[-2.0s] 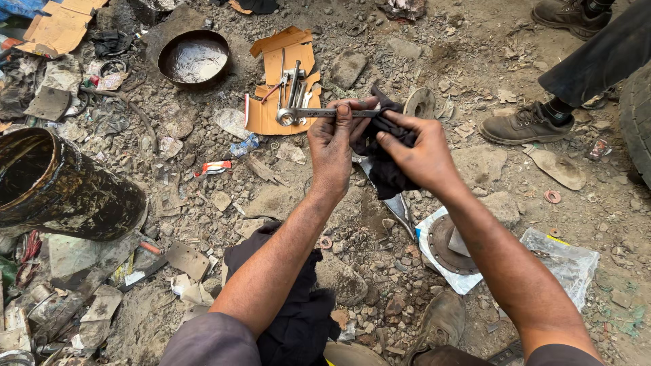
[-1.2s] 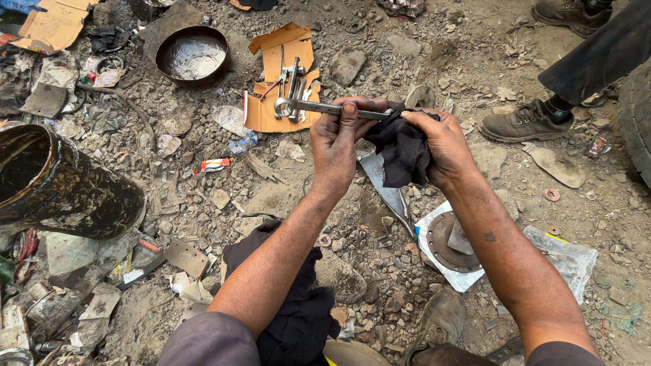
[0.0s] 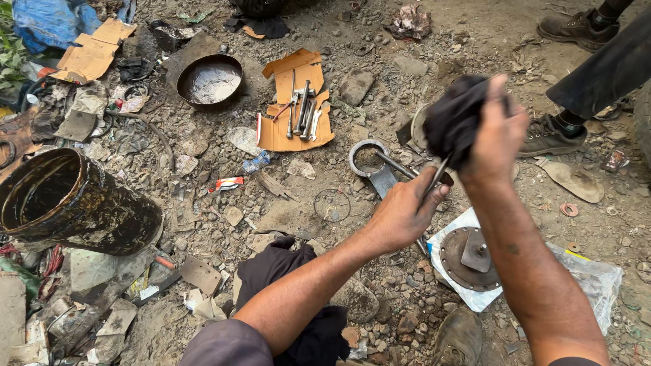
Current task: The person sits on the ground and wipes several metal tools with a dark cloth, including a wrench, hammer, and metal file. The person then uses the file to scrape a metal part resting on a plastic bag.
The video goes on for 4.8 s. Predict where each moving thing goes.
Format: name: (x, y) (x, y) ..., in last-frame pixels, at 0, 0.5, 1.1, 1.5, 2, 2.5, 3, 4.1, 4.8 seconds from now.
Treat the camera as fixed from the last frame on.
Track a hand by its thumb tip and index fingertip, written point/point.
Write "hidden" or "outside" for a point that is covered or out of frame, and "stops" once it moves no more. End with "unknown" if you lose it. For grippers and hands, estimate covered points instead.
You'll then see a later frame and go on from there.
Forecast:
dark wiping cloth: (456, 120) (482, 104) (451, 133) (460, 132) (460, 124) (495, 113) (468, 115) (374, 164) (391, 195)
long steel wrench: (444, 165) (459, 150) (432, 161) (431, 158) (433, 151) (456, 144) (435, 152) (410, 107) (280, 121)
left hand: (445, 189)/(436, 190) (442, 184)/(445, 183) (428, 174)/(425, 192) (430, 172)/(429, 173) (424, 167)/(419, 187) (431, 174)/(428, 191) (422, 170)/(416, 194) (338, 143)/(364, 136) (274, 108)/(295, 107)
right hand: (505, 81)/(475, 92) (530, 68)/(515, 63) (484, 101)/(467, 93) (502, 97)/(484, 93) (504, 95)/(490, 93) (553, 81)/(516, 88) (513, 96)/(497, 84) (393, 150)/(387, 141) (387, 175)/(385, 178)

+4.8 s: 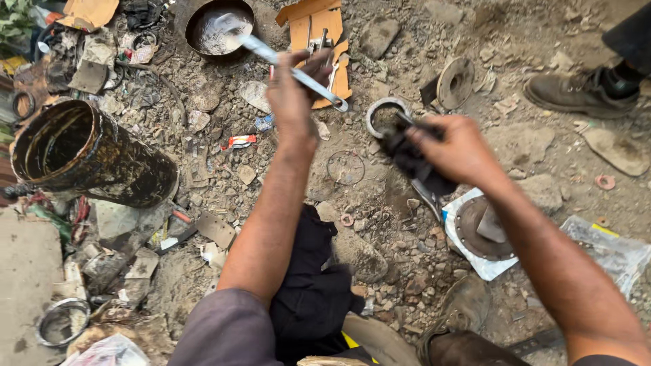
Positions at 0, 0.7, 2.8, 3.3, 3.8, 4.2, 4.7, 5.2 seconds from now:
dark wiping cloth: (415, 158) (485, 182) (548, 336) (530, 328) (538, 324) (542, 334) (548, 302) (537, 173)
long steel wrench: (290, 71) (298, 91) hidden hidden (343, 98) stops
small open-ended wrench: hidden hidden (446, 146) (446, 146) (446, 146) (457, 144) (472, 141) (565, 154)
left hand: (285, 55)/(309, 53) (291, 90)/(299, 92) unknown
right hand: (412, 135)/(410, 138) (485, 158)/(488, 158) (560, 323)/(554, 324) (537, 310)/(532, 317) (549, 307)/(540, 312) (558, 315)/(547, 324) (548, 292)/(550, 297) (551, 162)/(550, 160)

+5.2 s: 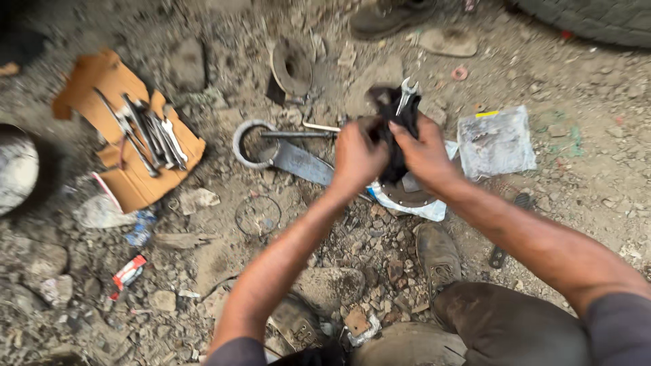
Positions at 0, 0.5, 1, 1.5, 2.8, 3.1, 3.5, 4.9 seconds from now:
dark wiping cloth: (395, 132) (420, 209) (422, 288) (419, 286) (486, 214) (415, 262) (426, 251) (416, 295)
small open-ended wrench: (402, 105) (394, 217) (412, 284) (429, 278) (430, 251) (409, 241) (415, 248) (386, 280)
left hand: (377, 135)/(380, 124) (409, 239)/(401, 223) (413, 296)/(414, 282) (438, 289)/(434, 276) (430, 269)/(428, 257) (409, 268)/(409, 256) (421, 313)/(402, 276) (363, 282)/(400, 263)
right hand: (398, 119)/(396, 115) (411, 187)/(408, 172) (391, 265)/(393, 247) (413, 281)/(417, 271) (494, 188)/(483, 182) (417, 264)/(405, 247) (430, 241)/(419, 238) (396, 290)/(408, 293)

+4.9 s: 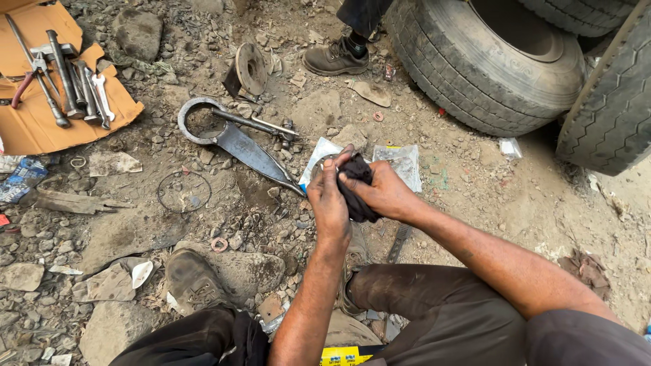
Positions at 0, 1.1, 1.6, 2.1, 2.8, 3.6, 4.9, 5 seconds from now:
dark wiping cloth: (357, 187) (368, 169) (389, 161) (366, 169) (374, 162) (365, 179) (370, 173) (370, 173)
small open-ended wrench: (341, 163) (335, 164) (331, 162) (328, 162) (336, 168) (322, 171) (329, 165) (330, 166)
left hand: (326, 160)/(350, 155) (328, 164)/(343, 161) (313, 159)/(335, 156) (314, 159)/(335, 154) (338, 167)/(343, 158) (320, 167)/(320, 154) (327, 163)/(332, 152) (330, 163)/(335, 153)
right hand: (344, 180)/(350, 192) (367, 159)/(360, 156) (390, 143)/(390, 137) (374, 155)/(366, 152) (373, 155)/(363, 145) (361, 176)/(357, 167) (373, 163)/(366, 156) (372, 161)/(365, 153)

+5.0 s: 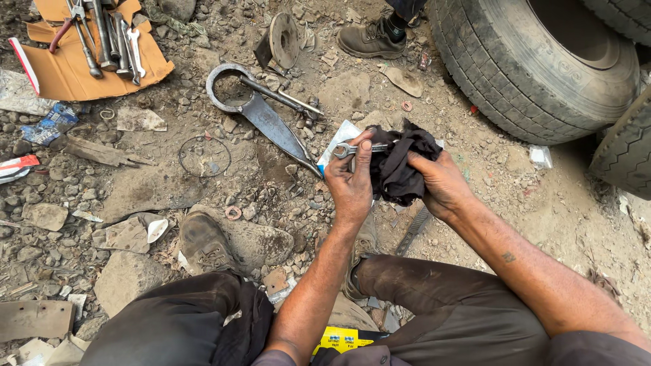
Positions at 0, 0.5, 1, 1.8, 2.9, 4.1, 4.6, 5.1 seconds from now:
dark wiping cloth: (403, 163) (408, 161) (421, 153) (383, 161) (396, 156) (386, 158) (390, 157) (392, 154)
small open-ended wrench: (364, 148) (376, 156) (351, 143) (349, 147) (344, 145) (366, 155) (375, 158) (377, 159)
left hand: (366, 145)/(371, 136) (395, 156)/(391, 150) (354, 138)/(356, 151) (351, 142)/(356, 159) (347, 140)/(353, 150) (374, 153)/(369, 147) (387, 158)/(383, 153) (390, 159)/(387, 155)
right hand: (407, 151)/(400, 142) (407, 151)/(402, 146) (428, 135)/(431, 128) (392, 159)/(390, 142) (414, 146)/(403, 142) (395, 159)/(383, 151) (400, 154)/(390, 152) (402, 153)/(393, 147)

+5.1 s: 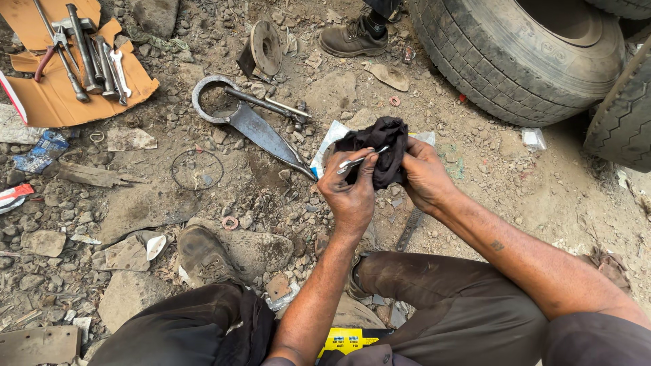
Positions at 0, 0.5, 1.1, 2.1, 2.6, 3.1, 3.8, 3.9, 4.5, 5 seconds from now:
dark wiping cloth: (379, 150) (398, 137) (379, 157) (395, 153) (396, 154) (420, 134) (401, 159) (406, 156) (386, 155) (378, 146)
small open-ended wrench: (363, 158) (349, 151) hidden (385, 166) (386, 166) (378, 158) (376, 163) (382, 156) (357, 151) (356, 164)
left hand: (376, 156)/(373, 152) (352, 149)/(355, 154) (377, 185)/(379, 181) (388, 170)/(381, 174) (388, 170)/(381, 172) (382, 162)/(383, 165) (382, 167)/(381, 160) (385, 164)/(380, 152) (364, 154)/(368, 146) (352, 154)/(365, 156)
right hand: (389, 148)/(380, 143) (412, 138)/(400, 131) (385, 161)/(385, 152) (403, 149)/(396, 152) (403, 152)/(395, 150) (433, 122)/(425, 123) (407, 139)/(400, 146) (412, 131)/(401, 139) (395, 138)/(389, 146) (387, 143)/(385, 140)

